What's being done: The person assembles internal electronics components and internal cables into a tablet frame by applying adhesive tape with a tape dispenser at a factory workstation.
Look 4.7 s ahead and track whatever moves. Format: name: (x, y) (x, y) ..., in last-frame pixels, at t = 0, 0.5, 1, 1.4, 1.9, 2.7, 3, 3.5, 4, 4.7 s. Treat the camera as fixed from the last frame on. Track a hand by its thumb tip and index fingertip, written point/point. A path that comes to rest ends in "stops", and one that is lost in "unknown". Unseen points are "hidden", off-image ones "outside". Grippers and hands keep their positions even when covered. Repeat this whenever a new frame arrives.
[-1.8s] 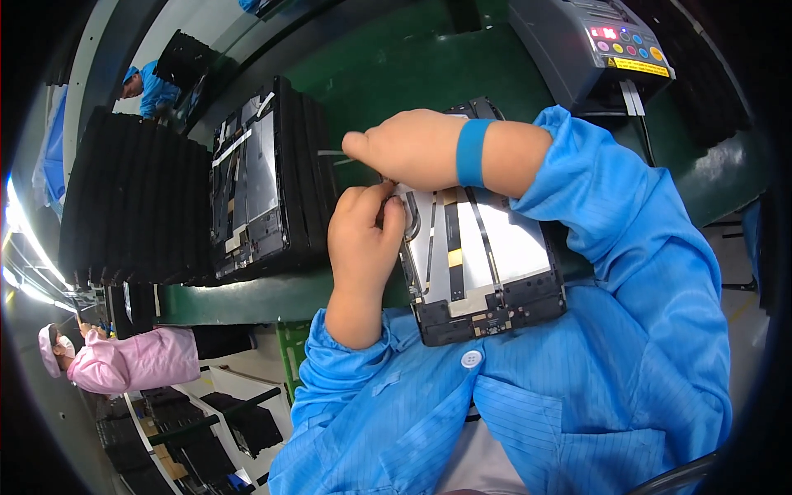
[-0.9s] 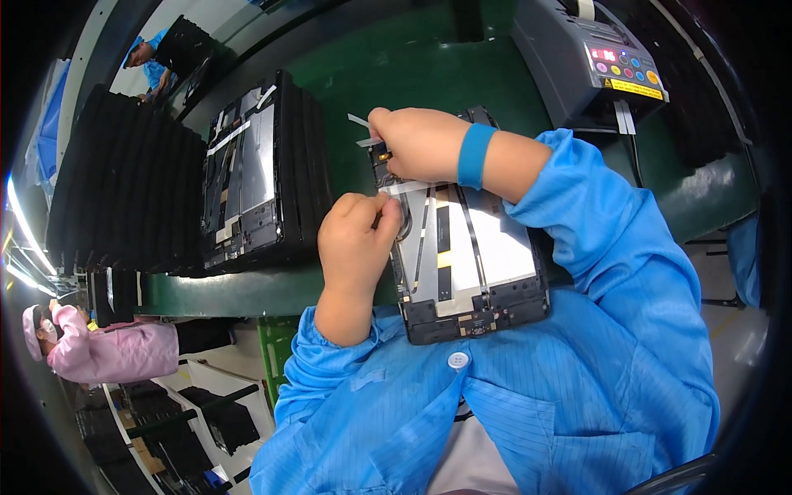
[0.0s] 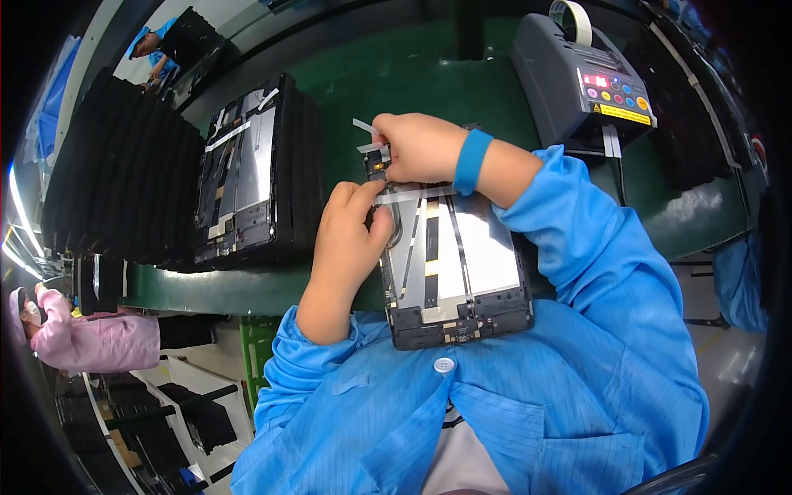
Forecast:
short translucent tape strip: (371, 147) (378, 170) (384, 195) (387, 168) (387, 170) (389, 178) (389, 178) (391, 178) (388, 168) (393, 171)
short translucent tape strip: (364, 125) (361, 178) (365, 163) (373, 133) (373, 142) (367, 154) (364, 150) (376, 119) (373, 139) (375, 117)
right hand: (392, 168)/(383, 143) (381, 189)/(380, 180) (382, 183)/(384, 174) (384, 157)/(391, 157) (389, 169)/(400, 160) (389, 178)/(399, 168) (390, 181)/(394, 161) (394, 177)/(398, 139) (388, 160)/(393, 157) (387, 169)/(397, 138)

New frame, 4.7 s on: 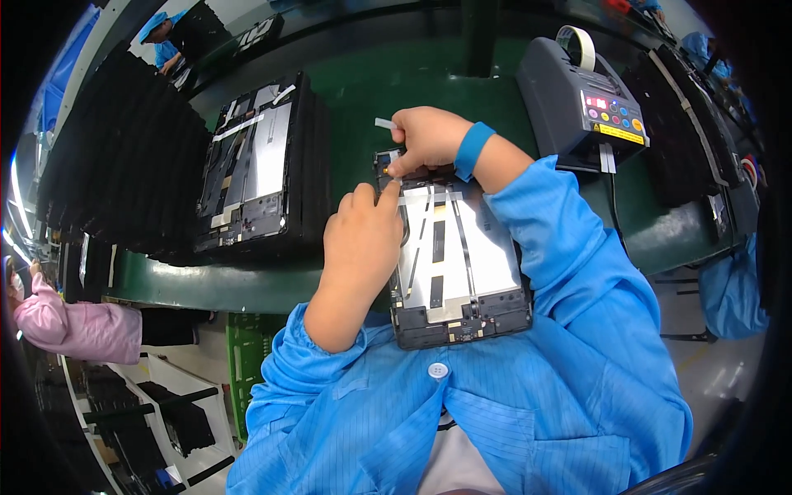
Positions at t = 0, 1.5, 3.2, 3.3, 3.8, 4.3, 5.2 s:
open tablet frame with cables: (452, 239) (446, 237) (432, 247) stops
short translucent tape strip: (385, 124) (506, 193) (449, 133) (447, 135) (454, 133) (445, 132) (446, 135)
left hand: (391, 217)/(391, 188) (481, 191)/(493, 158) (440, 204)/(447, 183) (441, 204)/(447, 182) (442, 203)/(445, 181) (441, 201)/(441, 180) (444, 210)/(447, 186)
right hand: (393, 175)/(404, 146) (500, 234)/(512, 201) (461, 183)/(460, 142) (458, 185)/(459, 140) (461, 179)/(464, 138) (460, 186)/(459, 132) (460, 185)/(457, 140)

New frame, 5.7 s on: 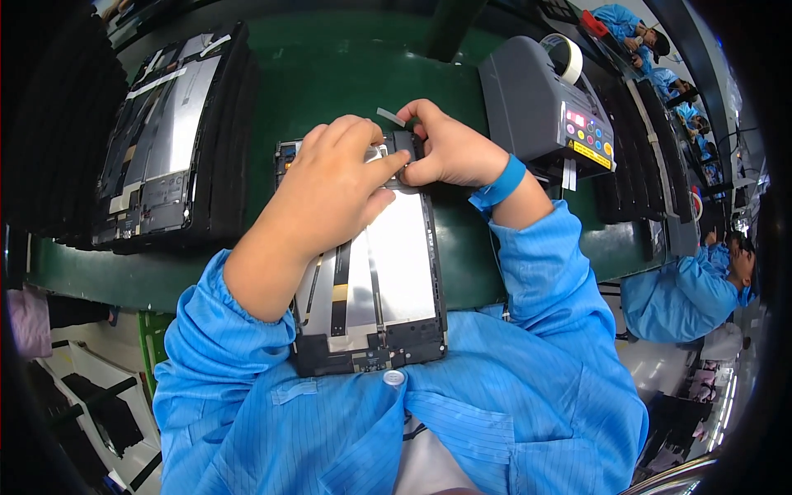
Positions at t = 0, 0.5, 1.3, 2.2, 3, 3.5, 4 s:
left hand: (380, 195)/(398, 165) (378, 179)/(386, 164) (380, 171)/(383, 163) (381, 169)/(383, 161) (384, 167)/(385, 159) (376, 177)/(386, 171) (376, 177)/(382, 168)

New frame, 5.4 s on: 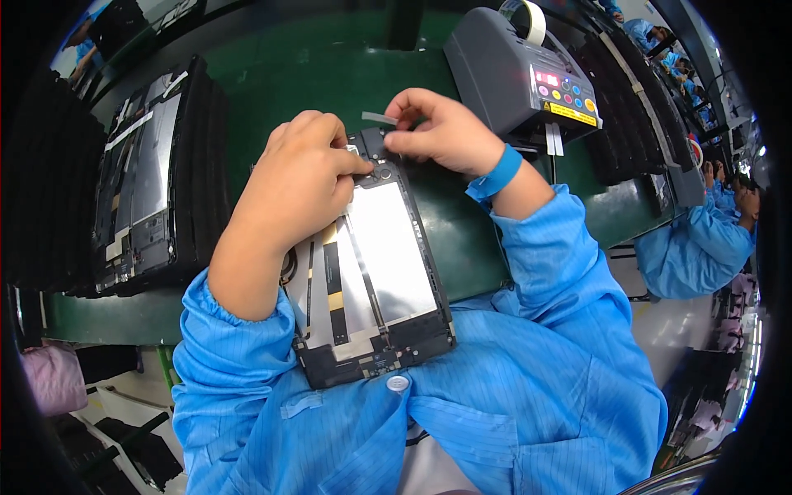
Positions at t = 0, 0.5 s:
short translucent tape strip: (379, 119) (375, 172)
right hand: (385, 146)/(388, 124) (374, 165)/(390, 159)

